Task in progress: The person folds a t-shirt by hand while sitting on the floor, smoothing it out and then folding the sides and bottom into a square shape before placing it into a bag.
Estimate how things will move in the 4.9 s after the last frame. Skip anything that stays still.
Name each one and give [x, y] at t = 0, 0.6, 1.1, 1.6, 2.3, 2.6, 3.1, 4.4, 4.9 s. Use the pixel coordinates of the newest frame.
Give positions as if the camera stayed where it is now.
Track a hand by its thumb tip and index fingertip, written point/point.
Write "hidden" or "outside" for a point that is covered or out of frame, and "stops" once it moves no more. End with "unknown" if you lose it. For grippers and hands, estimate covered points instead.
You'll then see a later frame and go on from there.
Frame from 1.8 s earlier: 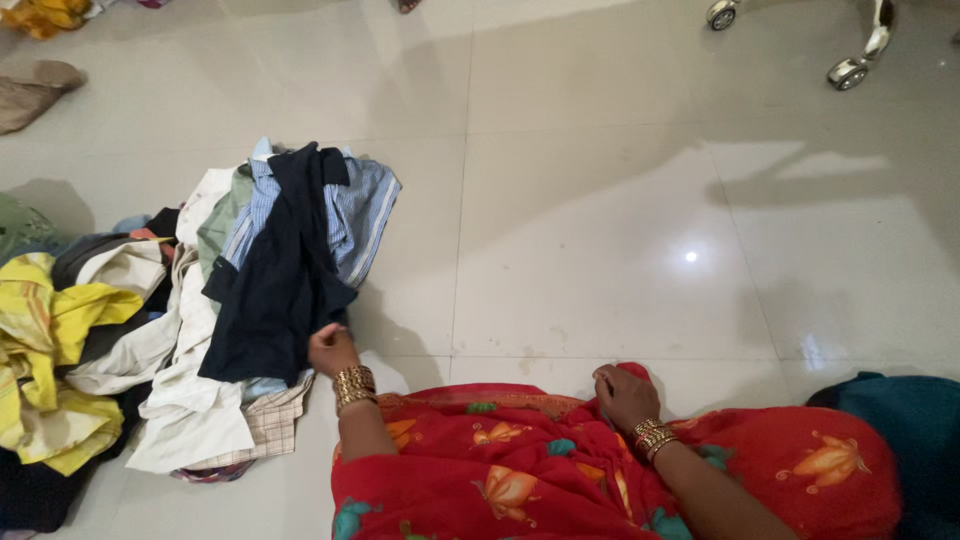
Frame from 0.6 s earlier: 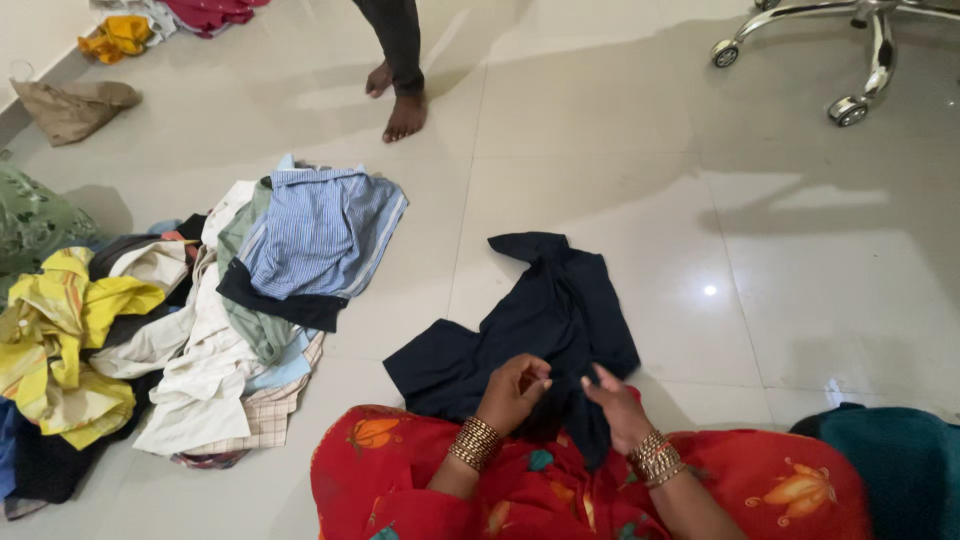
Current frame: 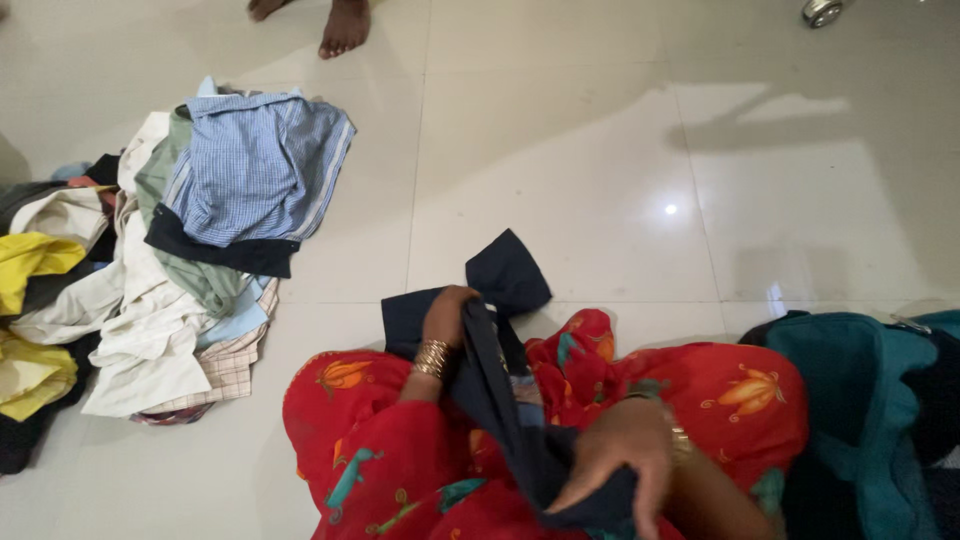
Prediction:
navy printed t-shirt: [502, 382] [513, 111] [548, 164] [548, 164] [559, 154] [561, 164] [560, 177] [553, 197] [567, 195]
left hand: [463, 304]/[475, 293] [250, 56]/[256, 40] [435, 332]/[437, 322] [482, 312]/[487, 279] [567, 309]/[574, 291] [553, 289]/[557, 284] [489, 275]/[480, 280] [436, 288]/[422, 280] [506, 311]/[501, 305]
right hand: [662, 533]/[555, 513] [781, 36]/[782, 8] [697, 303]/[703, 288] [655, 311]/[656, 307] [646, 295]/[646, 293] [647, 286]/[649, 283] [627, 310]/[636, 289] [637, 332]/[639, 310] [719, 273]/[728, 268]

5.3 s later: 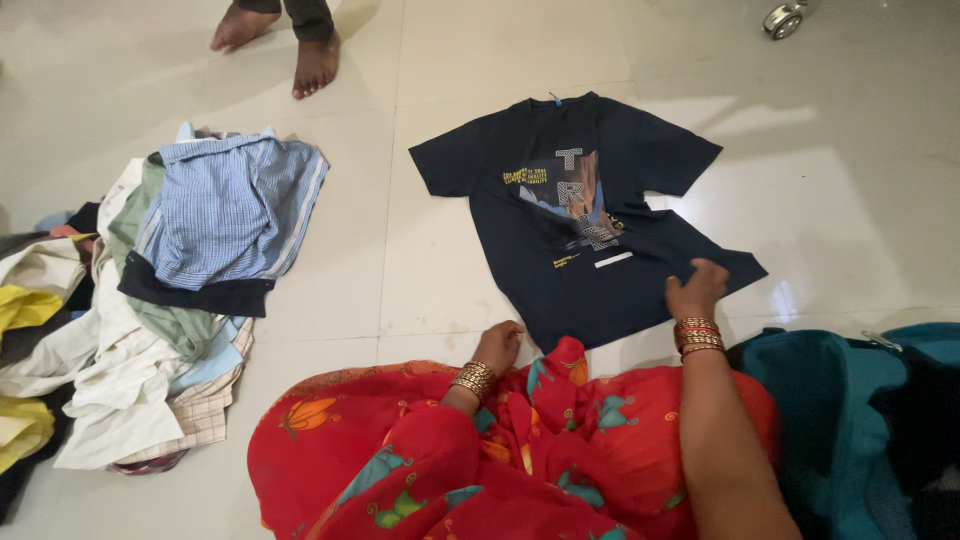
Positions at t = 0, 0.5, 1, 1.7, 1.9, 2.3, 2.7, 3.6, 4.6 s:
navy printed t-shirt: [570, 213] [557, 217] [545, 213] [479, 228] [484, 242] [478, 243] [485, 244] [498, 251] [482, 240]
left hand: [518, 338]/[521, 331] [458, 268]/[454, 263] [460, 201]/[450, 177] [411, 292]/[378, 273] [454, 341]/[413, 321] [419, 339]/[393, 323] [423, 332]/[402, 319] [442, 350]/[405, 314] [415, 313]/[408, 310]
right hand: [671, 278]/[695, 259] [620, 301]/[645, 269] [608, 291]/[635, 265] [597, 288]/[600, 259] [587, 303]/[586, 274] [605, 300]/[608, 268] [589, 294]/[598, 259] [622, 326]/[636, 281] [434, 233]/[449, 202]

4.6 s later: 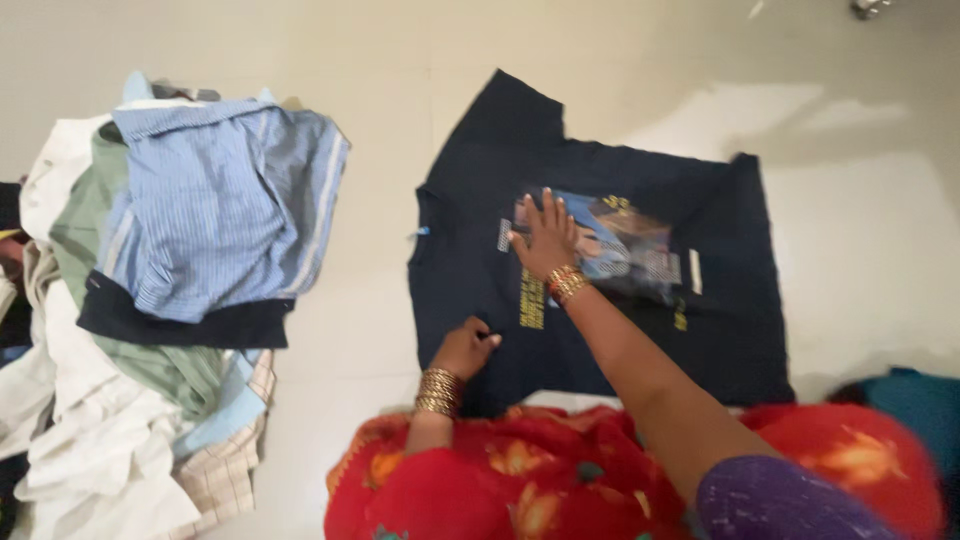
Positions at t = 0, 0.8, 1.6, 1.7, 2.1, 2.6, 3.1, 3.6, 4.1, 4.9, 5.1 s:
left hand: [497, 339]/[482, 332] [458, 291]/[446, 287] [448, 295]/[421, 271] [448, 301]/[426, 272] [463, 305]/[443, 274] [499, 313]/[479, 277] [498, 317]/[478, 279] [496, 320]/[475, 279] [501, 313]/[482, 277] stops
right hand: [512, 237]/[529, 198] [474, 174]/[487, 143] [666, 284]/[687, 256] [667, 300]/[692, 272] [726, 311]/[761, 291] [524, 320]/[530, 284] [628, 299]/[642, 266] [702, 308]/[728, 283] [538, 275]/[548, 239] [690, 259]/[715, 232] [691, 260]/[715, 233]

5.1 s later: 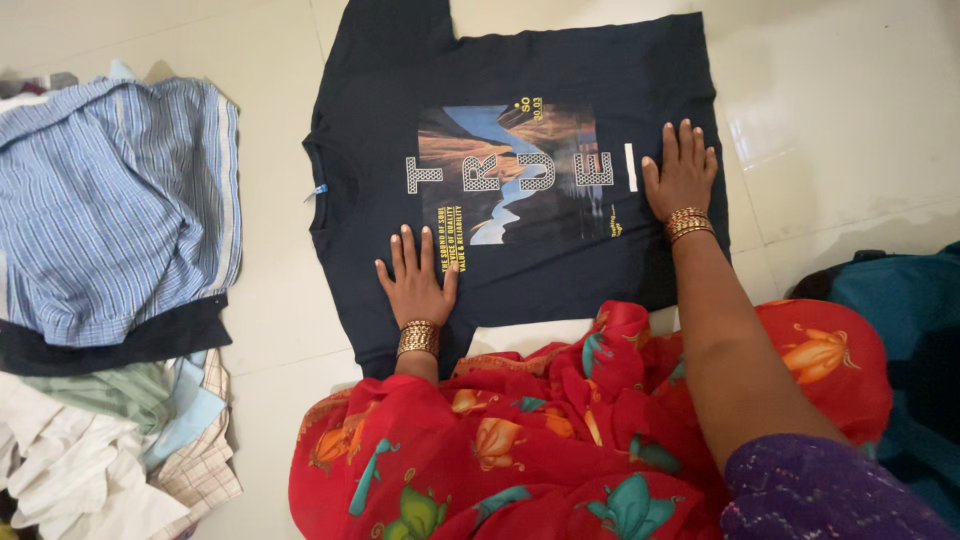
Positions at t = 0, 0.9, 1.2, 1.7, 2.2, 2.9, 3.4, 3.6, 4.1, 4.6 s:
left hand: [454, 265]/[425, 229] [451, 263]/[421, 226] [448, 263]/[419, 227] [449, 261]/[419, 226] [449, 260]/[419, 225] [441, 258]/[412, 224] [438, 261]/[408, 226] [437, 257]/[408, 222] [453, 273]/[422, 238] [540, 324]/[529, 282]
right hand: [647, 160]/[671, 124] [482, 183]/[488, 139] [543, 135]/[557, 92] [565, 105]/[578, 66] [562, 76]/[574, 37] [591, 173]/[596, 130] [639, 151]/[659, 109] [634, 150]/[654, 107] [700, 252]/[687, 246] [645, 262]/[639, 220]

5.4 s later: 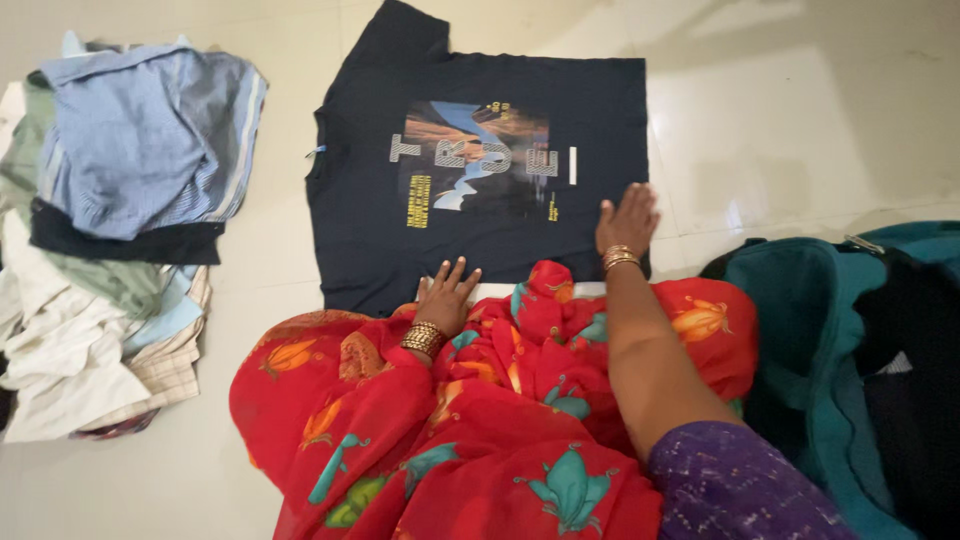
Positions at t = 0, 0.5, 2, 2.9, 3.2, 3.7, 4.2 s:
left hand: [470, 305]/[479, 270] [423, 262]/[390, 237] [375, 205]/[342, 169] [371, 224]/[323, 169] [371, 221]/[321, 167] [368, 221]/[316, 168] [375, 229]/[327, 175]
right hand: [606, 201]/[638, 182] [531, 228]/[537, 194] [372, 179]/[372, 145] [364, 37]/[375, 9] [379, 63]/[387, 29] [408, 31]/outside [539, 147]/[542, 117]

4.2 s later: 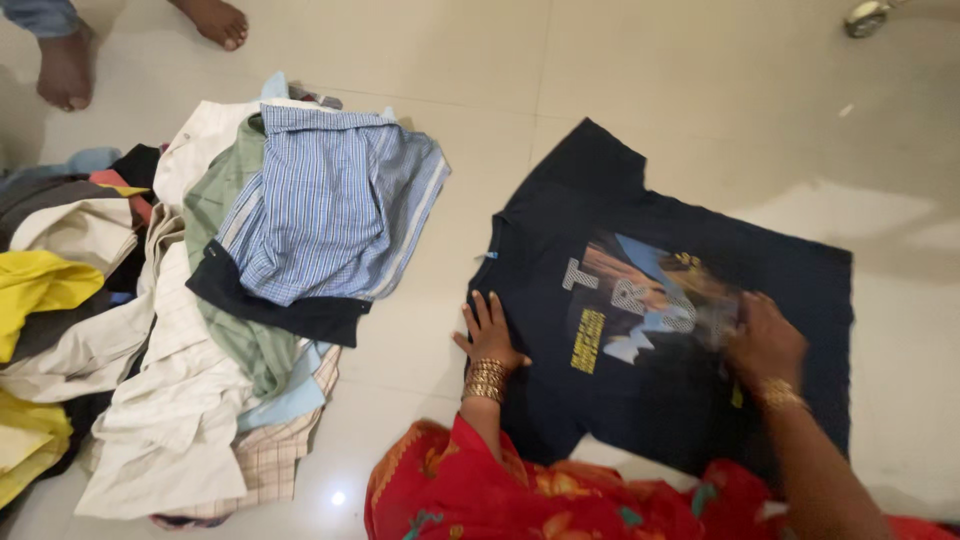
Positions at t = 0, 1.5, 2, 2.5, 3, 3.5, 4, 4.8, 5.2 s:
navy printed t-shirt: [654, 318] [662, 292] [675, 308] [717, 438] [678, 373] [642, 309] [639, 260] stops
left hand: [530, 364]/[490, 292] [495, 349]/[476, 340] [487, 341]/[476, 342] [442, 436]/[428, 430] [482, 191]/[476, 197] [503, 193]/[511, 186] [497, 158]/[487, 148] [521, 404]/[475, 330] [546, 426]/[521, 373]
right hand: [738, 324]/[748, 293] [835, 439]/[865, 427] [936, 416]/[945, 402] outside outside [887, 254]/[884, 241] [819, 227]/[845, 194] [796, 391]/[837, 349] [779, 425]/[799, 382]

